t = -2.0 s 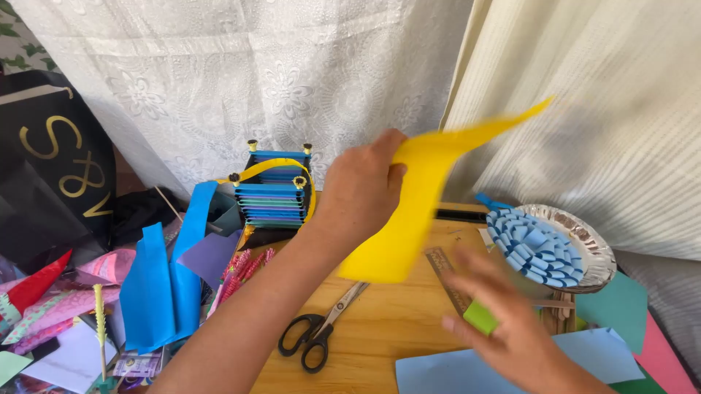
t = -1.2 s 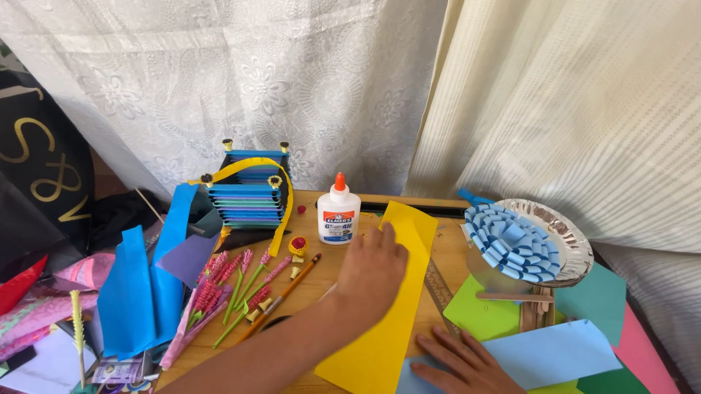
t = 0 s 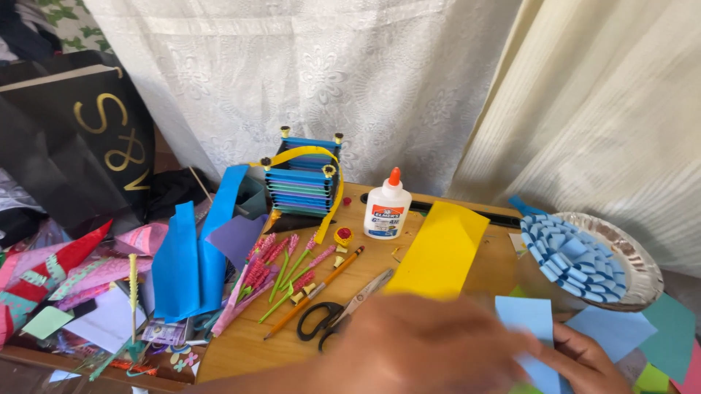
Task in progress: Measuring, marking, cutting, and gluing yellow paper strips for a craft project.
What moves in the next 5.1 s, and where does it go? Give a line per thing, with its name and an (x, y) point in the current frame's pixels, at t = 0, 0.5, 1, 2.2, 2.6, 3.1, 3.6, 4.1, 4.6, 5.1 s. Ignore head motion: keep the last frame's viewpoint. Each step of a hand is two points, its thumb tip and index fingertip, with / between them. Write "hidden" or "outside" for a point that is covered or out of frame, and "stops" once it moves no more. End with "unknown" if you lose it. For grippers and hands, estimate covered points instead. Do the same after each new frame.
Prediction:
clear plastic ruler: (478, 279) (459, 269) (451, 295) (442, 300) (445, 294) (449, 293) stops
light blue paper strip: (553, 326) (565, 344) stops
left hand: (487, 387)/(520, 353) (429, 327)/(454, 306) (427, 381)/(434, 366) (423, 328)/(431, 296) (423, 332)/(432, 300) (426, 332)/(434, 300) stops
right hand: (531, 348)/(517, 320) (481, 370)/(455, 319) (465, 388)/(444, 333) (432, 329)/(455, 263) (432, 327)/(455, 261) (432, 331)/(456, 263) (434, 334)/(457, 263) (435, 339)/(458, 264) stops

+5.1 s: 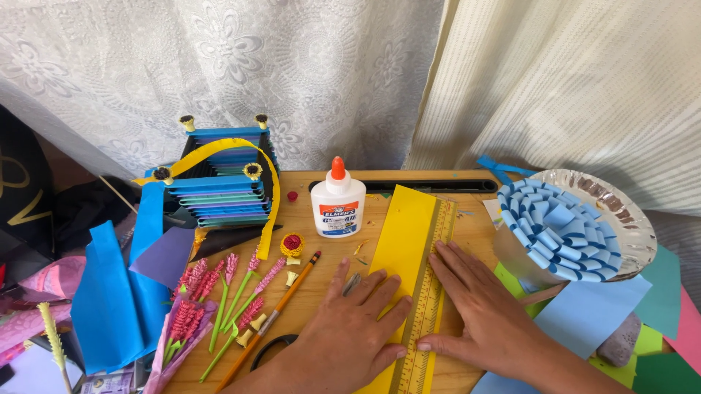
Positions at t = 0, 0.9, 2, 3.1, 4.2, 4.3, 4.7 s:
clear plastic ruler: (427, 292) (422, 313) (425, 310) (426, 309) (427, 311) stops
orange pencil: (273, 316) (273, 316) (273, 316) (273, 316) (273, 316) (273, 316) (310, 270)
left hand: (406, 350)/(408, 303) (404, 352)/(408, 303) (410, 362)/(407, 300) (409, 363)/(408, 300) (410, 364)/(409, 301) (411, 362)/(409, 300) (304, 285)/(294, 282)
right hand: (416, 345)/(430, 253) (423, 347)/(431, 253) (432, 355)/(433, 255) stops

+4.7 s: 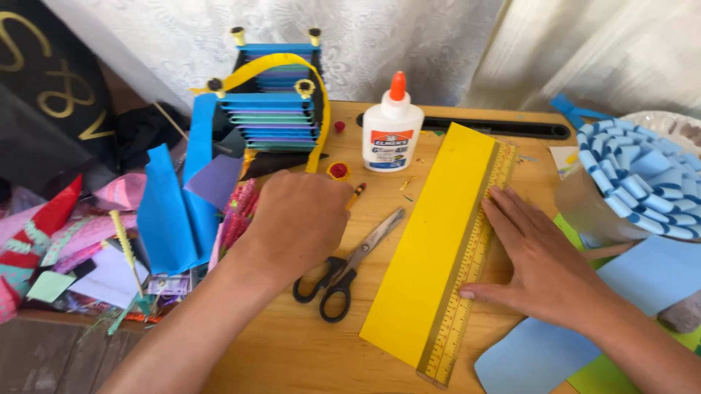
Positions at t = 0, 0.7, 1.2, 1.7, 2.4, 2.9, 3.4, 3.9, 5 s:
orange pencil: (353, 199) (403, 172) (491, 135) (481, 140) (485, 144) (417, 251) (409, 295) (372, 278) (418, 297)
left hand: (346, 211)/(336, 208) (404, 182)/(389, 172) (541, 122)/(517, 142) (505, 123)/(487, 146) (508, 128)/(485, 147) (485, 272)/(445, 298) (452, 344)/(417, 348) (460, 300)/(422, 302) (431, 288)/(430, 276)

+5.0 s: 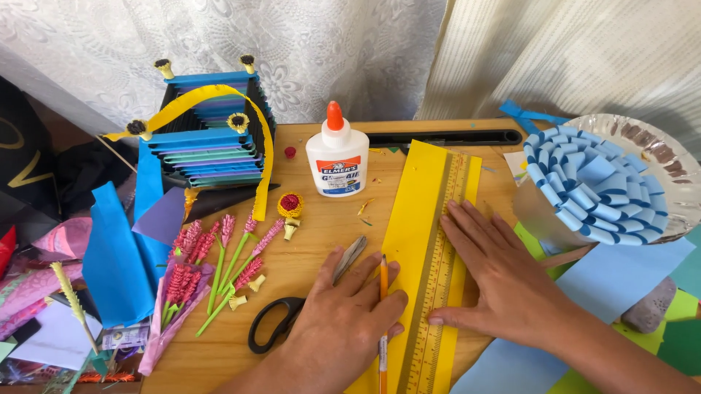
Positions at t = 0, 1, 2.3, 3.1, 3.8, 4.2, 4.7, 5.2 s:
orange pencil: (383, 328) (388, 325) (389, 324) (387, 330) (375, 344) (374, 343) (375, 344) (408, 257)
left hand: (396, 317)/(393, 305) (401, 320)/(406, 304) (401, 320)/(403, 307) (399, 319)/(402, 309) (390, 374)/(407, 313) (392, 373)/(407, 313) (391, 374)/(407, 312) (447, 222)/(433, 237)
right hand: (429, 321)/(442, 215) (431, 320)/(443, 215) (433, 322)/(445, 216) (435, 320)/(445, 216) (438, 333)/(446, 218) stops

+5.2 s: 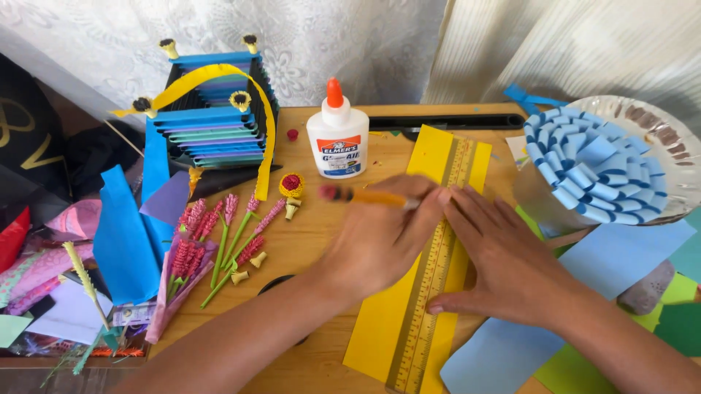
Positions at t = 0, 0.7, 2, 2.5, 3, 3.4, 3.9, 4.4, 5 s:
wide yellow paper strip: (425, 250) (425, 250) (425, 250) (425, 250) (425, 250) (424, 259) (430, 202) (425, 229) (437, 218)
clear plastic ruler: (435, 257) (435, 257) (435, 257) (464, 260) (464, 258) (465, 258) (449, 300) stops
orange pencil: (389, 199) (442, 131) outside (292, 275) (271, 265) stops
black-handled scissors: (283, 282) (283, 282) (283, 282) (283, 282) (283, 282) (283, 282) (283, 282) (311, 282) (331, 307)
left hand: (442, 196)/(429, 212) (466, 117)/(452, 139) (400, 383)/(366, 393) (305, 278)/(286, 276) (422, 219)/(393, 181) (435, 215)/(423, 216) (389, 191)/(393, 159) (291, 307)/(301, 302) (308, 342)/(313, 298)
right hand: (430, 312)/(440, 197) (425, 310)/(442, 199) (428, 308)/(445, 197) (471, 320)/(462, 223) (452, 317)/(435, 241) (453, 310)/(440, 240) (445, 263)/(436, 222) (449, 253)/(440, 216) (455, 241)/(454, 197)

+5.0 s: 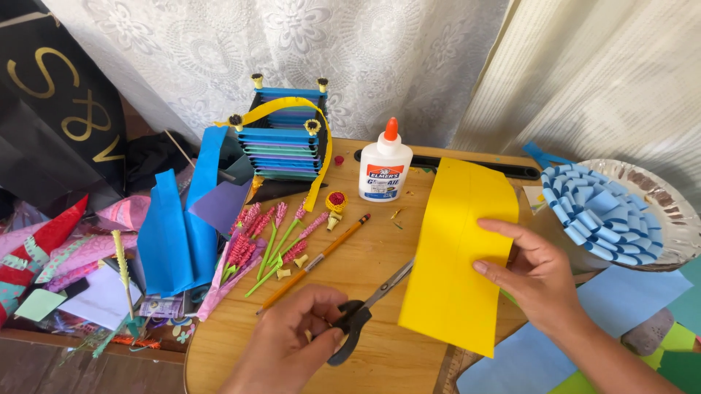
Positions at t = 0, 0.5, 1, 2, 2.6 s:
wide yellow paper strip: (462, 243) (458, 182) (488, 172) (481, 186) (477, 188)
black-handled scissors: (367, 305) (402, 317) (424, 304) (425, 294) (429, 296)
left hand: (339, 338)/(347, 299) (395, 348)/(400, 336) (410, 345)/(415, 292) (418, 359)/(416, 276) (422, 283)/(405, 329)
right hand: (477, 264)/(479, 226) (475, 209)/(491, 151) (507, 212)/(527, 135) (499, 221)/(514, 148) (498, 225)/(512, 149)

